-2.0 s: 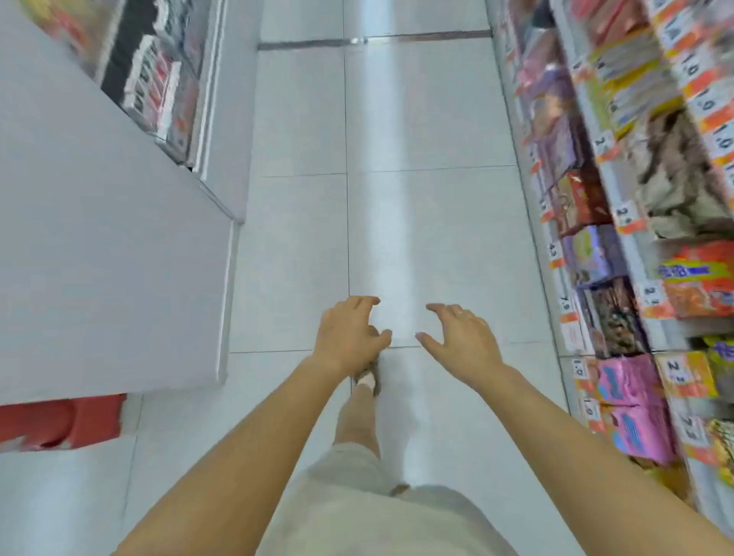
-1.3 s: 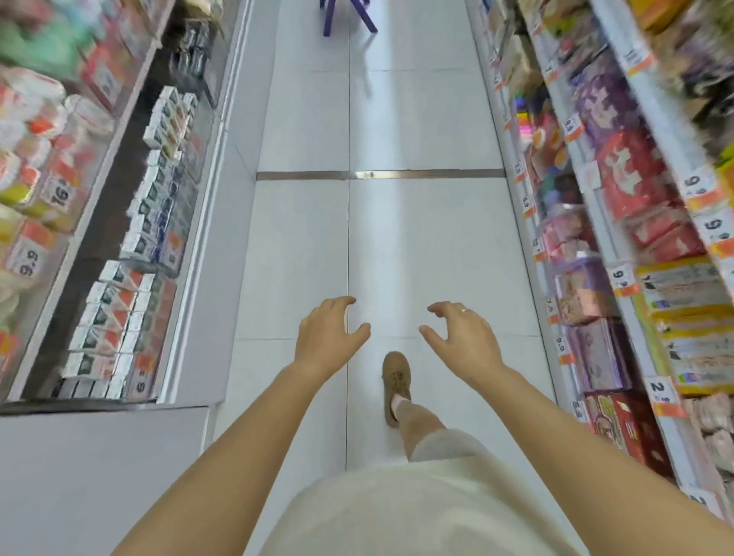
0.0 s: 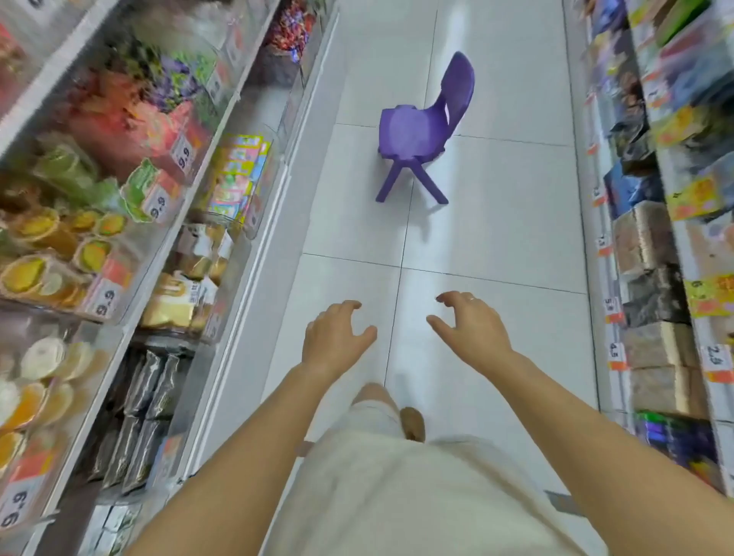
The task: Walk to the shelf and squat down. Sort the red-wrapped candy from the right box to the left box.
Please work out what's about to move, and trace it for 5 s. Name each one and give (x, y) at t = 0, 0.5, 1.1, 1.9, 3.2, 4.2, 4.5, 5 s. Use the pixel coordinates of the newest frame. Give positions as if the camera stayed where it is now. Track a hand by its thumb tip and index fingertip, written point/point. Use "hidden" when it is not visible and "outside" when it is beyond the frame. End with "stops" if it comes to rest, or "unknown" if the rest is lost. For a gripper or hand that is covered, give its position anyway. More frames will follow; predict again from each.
clear bin of mixed red and blue candy: (289, 37) (289, 37) (289, 37) (289, 37) (290, 34) (299, 28) (309, 29) (310, 31)
left hand: (373, 325)/(358, 302) (351, 119)/(341, 115) (331, 30)/(320, 34) (287, 11)/(277, 21) (313, 57)/(309, 57) (317, 61)/(314, 52) (331, 68)/(327, 56) (327, 63)/(322, 55)
right hand: (433, 314)/(441, 297) (406, 111)/(413, 108) (369, 15)/(373, 18) outside (320, 43)/(314, 36) (322, 31)/(321, 28) (333, 34)/(332, 32) (334, 38)/(333, 32)

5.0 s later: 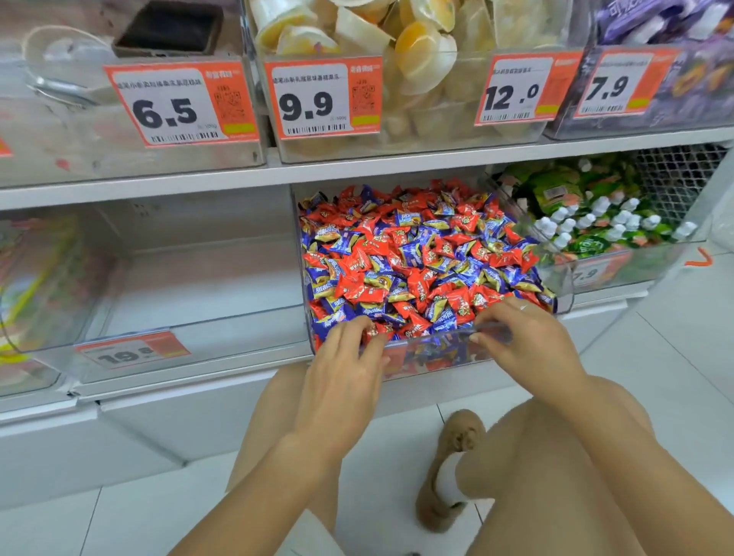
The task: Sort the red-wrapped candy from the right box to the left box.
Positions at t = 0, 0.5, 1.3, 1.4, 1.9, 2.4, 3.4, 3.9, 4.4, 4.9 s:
handful of red-wrapped candies: hidden hidden (424, 282) (418, 276) (414, 265) (409, 253) (412, 237) (375, 227) (371, 243) (350, 242)
handful of red-wrapped candies: hidden hidden (541, 267) (530, 276) (498, 280) (490, 234) (490, 256) (475, 246) (458, 234) (461, 247)
left hand: (373, 362)/(377, 338) (395, 288)/(396, 277) (428, 277)/(431, 267) (426, 271)/(425, 261) (395, 224)/(402, 236) (423, 241)/(413, 232) (431, 221)/(432, 209) (400, 215)/(402, 200) (374, 233)/(389, 208) (408, 253)/(405, 233)
right hand: (474, 339)/(481, 329) (463, 302)/(467, 284) (533, 275)/(523, 255) (532, 274)/(509, 268) (484, 274)/(482, 270) (466, 231)/(472, 230) (484, 255)/(484, 237) (486, 250)/(480, 239) (447, 226)/(443, 214) (448, 239)/(446, 229)

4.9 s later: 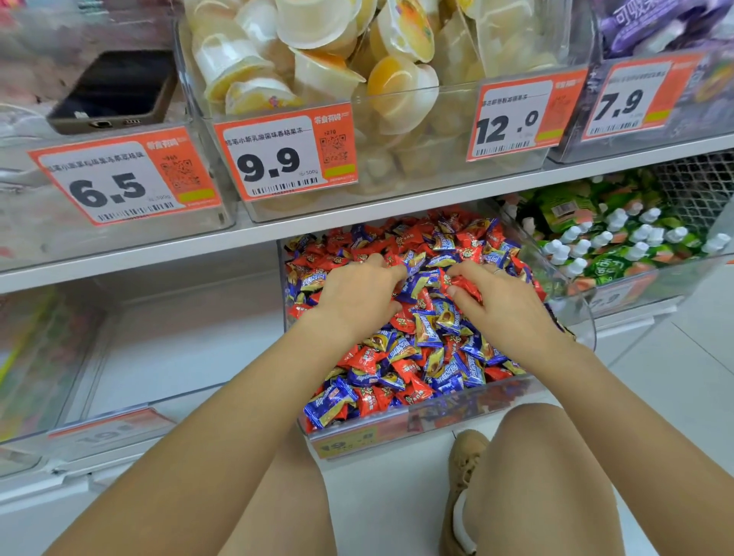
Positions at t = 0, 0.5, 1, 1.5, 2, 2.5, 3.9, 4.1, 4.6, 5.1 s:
handful of red-wrapped candies: (343, 283) (318, 285) (161, 343) (177, 346) stops
handful of red-wrapped candies: (463, 287) (443, 271) (234, 319) (202, 360) stops
handful of red-wrapped candies: hidden hidden hidden hidden hidden (316, 349) (334, 316) (315, 280) (296, 270) (341, 323)
handful of red-wrapped candies: hidden hidden hidden hidden hidden hidden (430, 307) (417, 309) (386, 314) (437, 293)
left hand: (405, 295)/(401, 272) (337, 261)/(337, 251) (152, 322)/(162, 310) (92, 288)/(142, 302) (324, 324)/(332, 300) (355, 352)/(361, 315) (356, 313)/(364, 293) (345, 278)/(347, 267) (331, 276)/(330, 265) (363, 329)/(342, 299)
right hand: (448, 282)/(445, 268) (424, 263)/(418, 257) (199, 305)/(195, 312) (187, 304)/(197, 310) (406, 328)/(395, 317) (370, 360)/(369, 339) (413, 307)/(425, 325) (426, 276)/(439, 304) (368, 324)/(372, 297) (422, 291)/(421, 283)

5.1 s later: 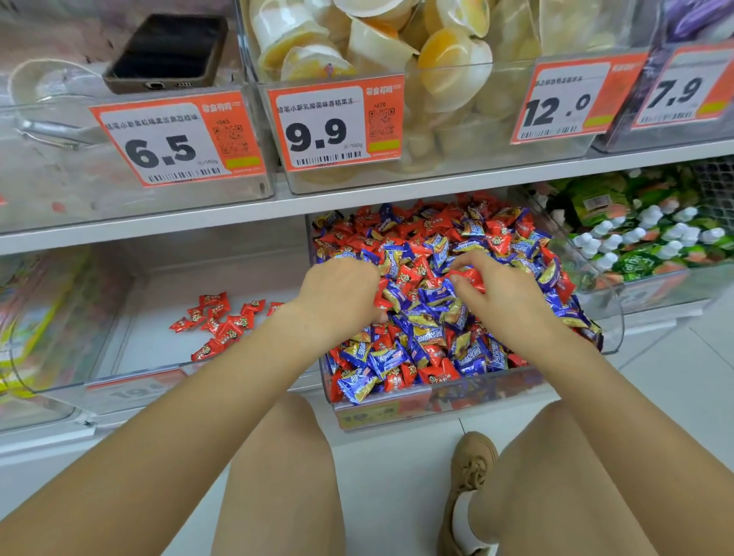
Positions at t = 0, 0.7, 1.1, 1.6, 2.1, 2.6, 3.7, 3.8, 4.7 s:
handful of red-wrapped candies: (381, 296) (377, 288) (371, 282) (401, 259) (432, 264) (389, 236) (82, 344) (82, 344) hidden
handful of red-wrapped candies: (464, 277) (415, 276) (439, 264) (450, 293) (452, 289) (456, 254) (253, 320) (253, 320) hidden
left hand: (389, 308)/(370, 278) (382, 304)/(377, 278) (377, 297)/(373, 271) (392, 268)/(388, 239) (426, 291)/(416, 272) (400, 269)/(391, 259) (172, 276)/(186, 279) (216, 282)/(230, 283) (363, 338)/(378, 298)
right hand: (452, 274)/(450, 267) (401, 287)/(413, 249) (425, 268)/(425, 253) (444, 305)/(441, 272) (451, 291)/(451, 276) (441, 258)/(448, 233) (320, 276)/(313, 279) (370, 282)/(362, 282) (414, 370)/(412, 325)

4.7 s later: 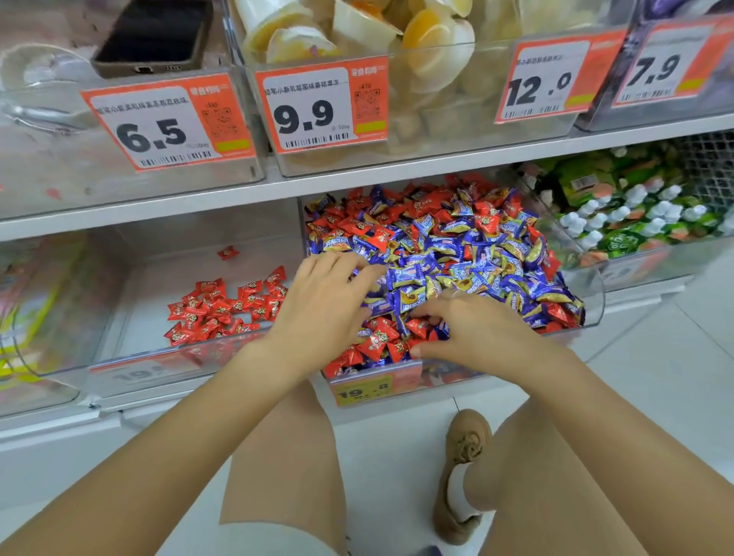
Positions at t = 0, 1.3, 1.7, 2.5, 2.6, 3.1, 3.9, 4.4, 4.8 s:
handful of red-wrapped candies: hidden (358, 277) (339, 276) (359, 316) (361, 321) (369, 315) (342, 234) (373, 247) (364, 273)
handful of red-wrapped candies: hidden (450, 297) (435, 274) (462, 272) (468, 282) (570, 272) (386, 228) (432, 267) (443, 270)
left hand: (356, 317)/(369, 278) (367, 286)/(379, 267) (353, 250)/(370, 257) (351, 325)/(346, 324) (356, 312)/(352, 312) (378, 323)/(366, 309) (349, 233)/(349, 205) (376, 268)/(378, 236) (384, 275)/(380, 275)
right hand: (405, 345)/(402, 304) (446, 305)/(436, 284) (441, 281)/(442, 280) (453, 262)/(452, 265) (453, 279)/(452, 273) (537, 260)/(535, 265) (367, 231)/(378, 209) (420, 264)/(412, 255) (434, 273)/(418, 240)

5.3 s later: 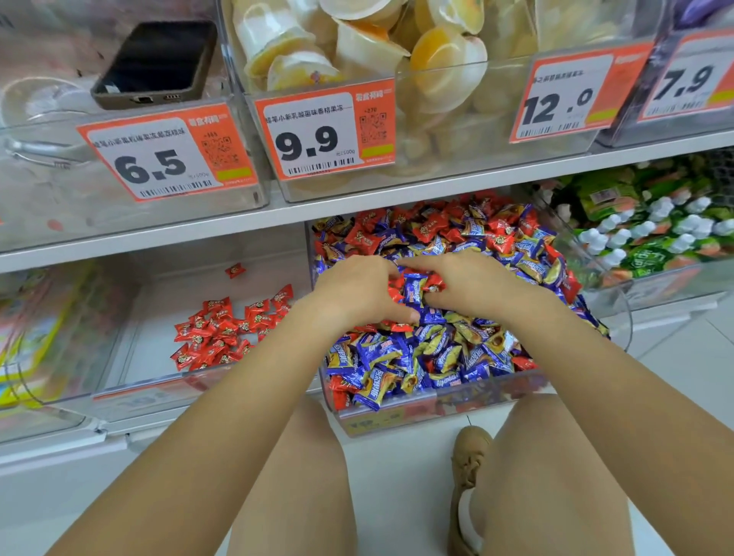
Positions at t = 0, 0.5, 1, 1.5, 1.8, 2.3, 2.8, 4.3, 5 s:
handful of red-wrapped candies: (396, 289) (373, 282) (347, 268) (286, 276) (243, 281) (201, 314) (192, 314) hidden hidden
handful of red-wrapped candies: (434, 282) (465, 255) (421, 268) (362, 260) (346, 265) (267, 314) (256, 314) hidden hidden
left hand: (420, 311)/(397, 270) (383, 289)/(385, 273) (371, 282)/(364, 264) (302, 278)/(298, 269) (256, 282)/(255, 277) (214, 324)/(201, 316) (236, 348)/(231, 349) (362, 342)/(376, 317) (329, 301)/(323, 282)
right hand: (424, 288)/(396, 251) (444, 252)/(445, 256) (395, 263)/(401, 275) (337, 259)/(347, 272) (317, 263)/(329, 272) (269, 322)/(268, 307) (276, 372)/(289, 355) (394, 311)/(379, 296) (360, 282)/(352, 266)

